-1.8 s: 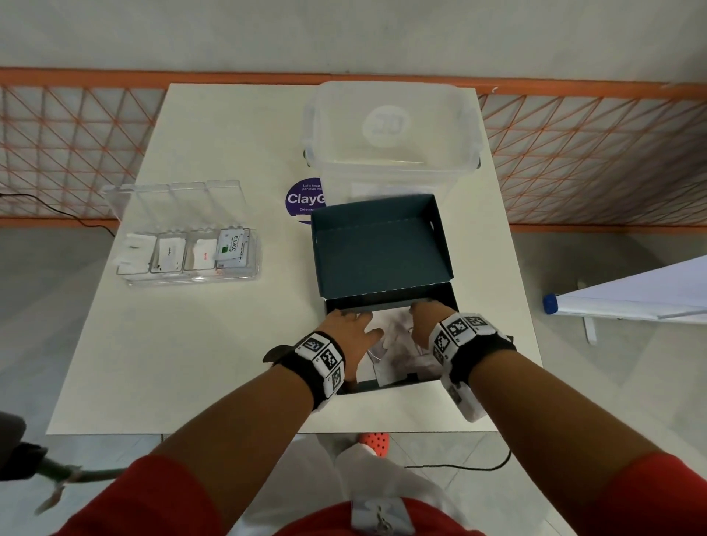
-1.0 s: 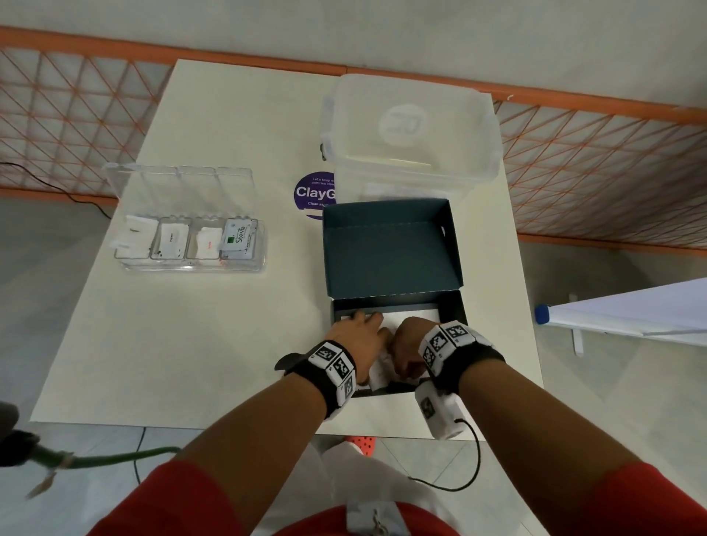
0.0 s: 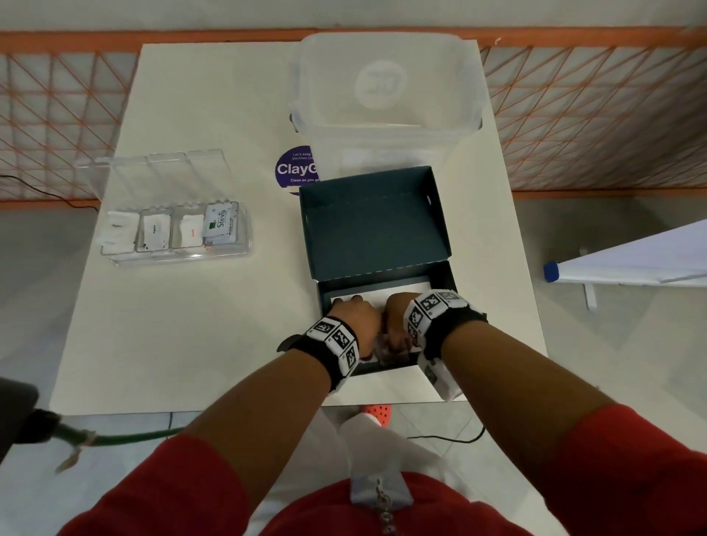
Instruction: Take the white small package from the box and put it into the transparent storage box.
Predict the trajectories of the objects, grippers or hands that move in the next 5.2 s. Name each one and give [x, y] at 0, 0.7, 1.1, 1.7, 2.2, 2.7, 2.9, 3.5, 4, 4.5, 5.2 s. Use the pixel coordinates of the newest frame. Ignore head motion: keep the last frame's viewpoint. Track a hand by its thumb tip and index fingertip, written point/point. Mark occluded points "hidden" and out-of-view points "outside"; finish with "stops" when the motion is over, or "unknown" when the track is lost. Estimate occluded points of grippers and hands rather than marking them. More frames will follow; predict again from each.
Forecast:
bunch of small white packets: [386, 348] [357, 307] [337, 276] [338, 275] [338, 273] [338, 275] [335, 277] [353, 288] [337, 259] [232, 266] [198, 230]
small handful of white packets: hidden [355, 345] [341, 332] [331, 345] [326, 355] [347, 355] [360, 327] [368, 299] hidden hidden hidden
white packet with red print: hidden hidden hidden hidden hidden hidden hidden hidden hidden [255, 226] [172, 198]
left hand: [371, 347]/[373, 328] [359, 299]/[355, 280] [342, 280]/[335, 267] [340, 282]/[336, 269] [339, 279]/[334, 267] [340, 280]/[334, 267] [339, 281]/[335, 263] [349, 269]/[357, 259] [324, 230]/[328, 231] [246, 218]/[241, 212] [160, 187]/[156, 183]
right hand: [389, 350]/[398, 340] [378, 324]/[380, 319] [356, 324]/[359, 316] [321, 355]/[332, 341] [349, 360]/[350, 362] [357, 368]/[332, 356] [367, 334]/[347, 328] [366, 289]/[338, 281] [309, 272]/[301, 259] [215, 253]/[208, 228] [187, 236]/[188, 206]

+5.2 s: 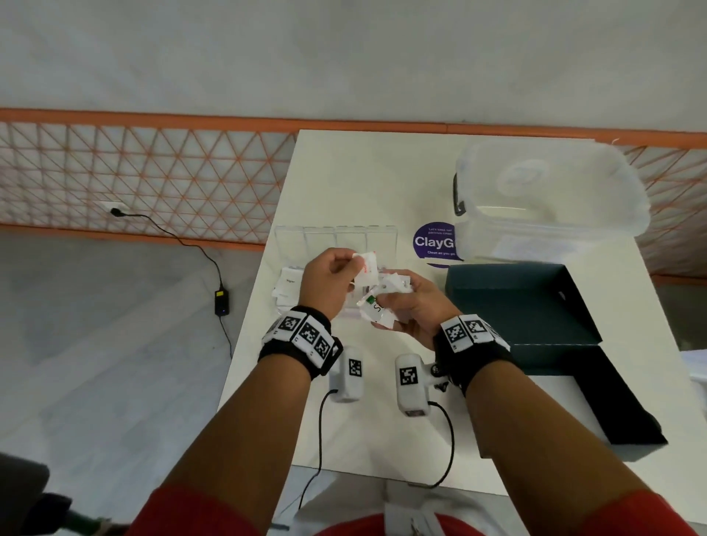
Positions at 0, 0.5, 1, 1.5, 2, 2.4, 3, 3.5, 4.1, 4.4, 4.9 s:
bunch of small white packets: [384, 298] [391, 283] [370, 289] [375, 285] [414, 280] [424, 283] [420, 285] [409, 286] [408, 283] [412, 285] [402, 287]
white packet with red print: [366, 269] [351, 286] hidden hidden hidden hidden hidden hidden hidden hidden hidden
white packet with green print: [373, 307] [379, 291] [359, 299] [356, 276] [357, 265] [380, 283] [380, 286] [369, 289] stops
white packet with red print: hidden hidden hidden hidden [398, 291] [408, 294] [403, 299] [392, 298] [352, 276] [351, 291] [353, 293]
left hand: [357, 258]/[357, 255] [348, 283]/[350, 273] [338, 275]/[345, 275] [363, 287]/[360, 272] [366, 274]/[362, 244] [384, 282]/[385, 270] [383, 285]/[384, 276] [363, 270]/[362, 271] [340, 271]/[344, 263] [342, 279]/[348, 276] [348, 282]/[353, 282]
right hand: [377, 304]/[376, 277] [384, 287]/[387, 265] [363, 294]/[368, 272] [365, 299]/[369, 271] [401, 292]/[409, 266] [411, 295]/[420, 272] [408, 297]/[415, 272] [397, 295]/[403, 269] [396, 295]/[396, 273] [399, 295]/[398, 272] [394, 291]/[391, 271]

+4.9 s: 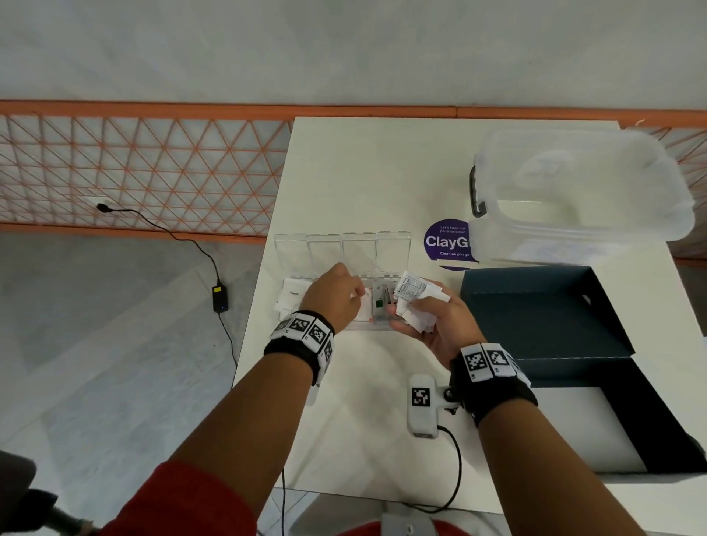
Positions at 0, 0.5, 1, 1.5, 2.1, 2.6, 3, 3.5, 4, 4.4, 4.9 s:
bunch of small white packets: [418, 300] [398, 310] [424, 328] [402, 342] [411, 314] [443, 320] [450, 322] [455, 322] [448, 316] [448, 315] [443, 314]
white packet with green print: [411, 287] [388, 290] [369, 298] [389, 293] [389, 293] [388, 293] [395, 296] [398, 304] stops
left hand: [357, 293]/[362, 291] [396, 297]/[388, 276] [368, 307]/[380, 293] [381, 316]/[380, 296] [391, 321]/[400, 294] [389, 294]/[391, 274] [393, 288]/[396, 284] [408, 289]/[398, 296] [394, 302]/[397, 280] [390, 297]/[400, 300] [399, 296]/[401, 297]
right hand: [410, 305]/[406, 282] [395, 312]/[383, 285] [422, 322]/[411, 297] [400, 330]/[385, 309] [412, 316]/[398, 297] [438, 317]/[430, 302] [446, 318]/[438, 304] [452, 321]/[444, 306] [443, 314]/[435, 299] stops

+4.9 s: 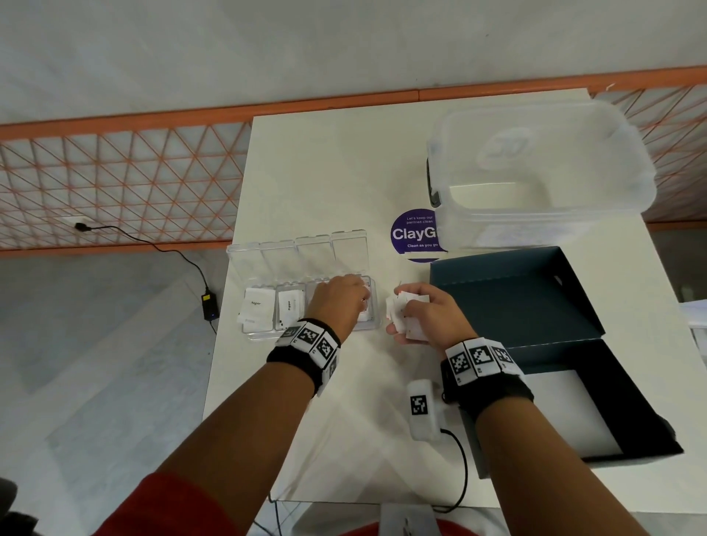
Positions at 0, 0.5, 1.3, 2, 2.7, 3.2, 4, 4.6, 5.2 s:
bunch of small white packets: [405, 312] [414, 324] [428, 362] [406, 338] [398, 331] [414, 344] [406, 350] [389, 341] [395, 338]
white packet with green print: [405, 292] [405, 292] [431, 307] [366, 265] [360, 294] hidden hidden hidden hidden
white Stevia packet with green print: hidden hidden hidden [399, 305] [399, 305] [399, 305] [397, 276] [345, 290] [352, 296]
left hand: [362, 297]/[366, 297] [354, 296]/[361, 290] [424, 302]/[420, 285] [374, 275]/[369, 259] [362, 297]/[361, 286] [394, 286]/[404, 279] [392, 269]/[399, 271] [334, 294]/[338, 275] [354, 293]/[353, 276]
right hand: [405, 312]/[394, 296] [410, 323]/[401, 310] [410, 336]/[410, 339] [407, 338]/[393, 321] [399, 334]/[387, 317] [416, 343]/[403, 329] [409, 350]/[395, 337] [388, 341]/[377, 328] [396, 339]/[385, 326]

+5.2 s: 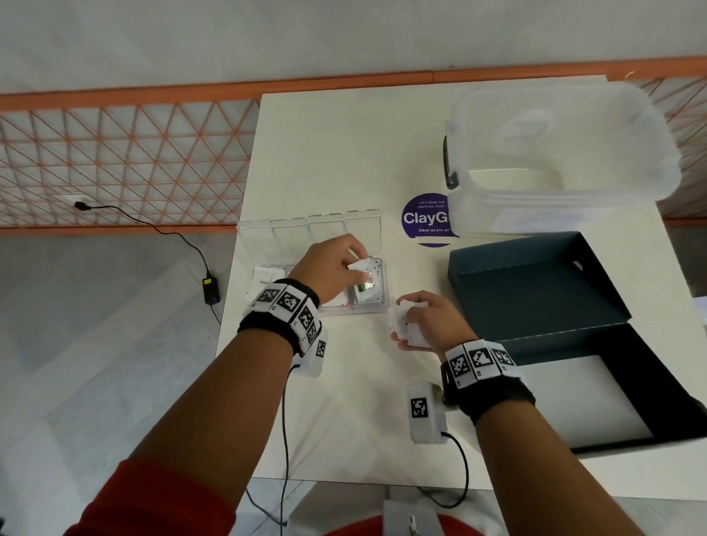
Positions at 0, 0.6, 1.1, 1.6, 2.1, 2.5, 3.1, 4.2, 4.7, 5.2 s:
bunch of small white packets: [407, 320] [408, 321] [407, 327] [411, 326] [410, 322] [376, 315] [358, 322] [370, 303] [357, 299] [353, 304]
white packet with red print: hidden hidden hidden hidden hidden hidden [342, 302] [333, 285] hidden hidden
white packet with red print: hidden hidden hidden hidden hidden hidden hidden hidden [339, 297] [317, 299]
left hand: [366, 274]/[366, 257] [373, 278]/[377, 279] [380, 286]/[378, 272] [376, 284]/[381, 276] [356, 275]/[356, 269] [374, 317]/[368, 283] [338, 305]/[338, 294] [328, 274]/[337, 271] [363, 327]/[349, 284] [324, 293]/[327, 287]
right hand: [407, 322]/[396, 308] [406, 319]/[397, 306] [406, 324]/[396, 312] [409, 323]/[398, 311] [407, 319]/[395, 307] [372, 313]/[361, 294] [345, 310]/[333, 306] [379, 308]/[358, 289] [349, 312]/[351, 293] [346, 321]/[350, 293]

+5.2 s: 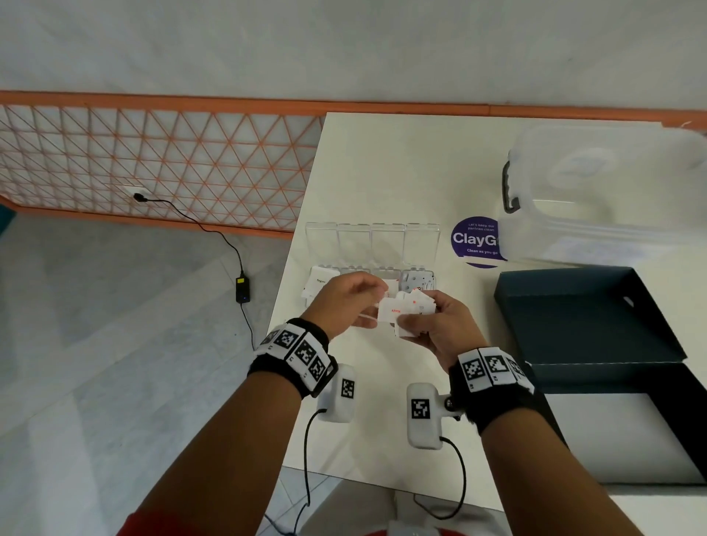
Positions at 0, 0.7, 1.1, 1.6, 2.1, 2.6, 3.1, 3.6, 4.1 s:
bunch of small white packets: [408, 309] [428, 299] [429, 297] [415, 302] [405, 292] [409, 290] [407, 294] [409, 288] [416, 303]
white packet with red print: [376, 301] [385, 294] [391, 298] hidden hidden hidden hidden hidden hidden
white packet with dark print: hidden hidden [426, 302] [402, 305] [372, 291] [356, 289] [360, 291] hidden hidden
white packet with dark print: hidden hidden hidden hidden hidden hidden [411, 295] [396, 291] [369, 288]
left hand: [382, 295]/[387, 290] [380, 276]/[389, 275] [386, 282]/[387, 281] [402, 301]/[398, 287] [356, 286]/[371, 283] [346, 281]/[349, 273] [344, 288]/[348, 280] [399, 301]/[389, 286] [364, 277]/[375, 268]
right hand: [399, 325]/[405, 299] [423, 314]/[418, 289] [436, 309]/[423, 283] [406, 304]/[410, 288] [395, 304]/[397, 286] [400, 303]/[400, 283] [414, 300]/[401, 282] [399, 303]/[402, 283] [407, 318]/[409, 295]

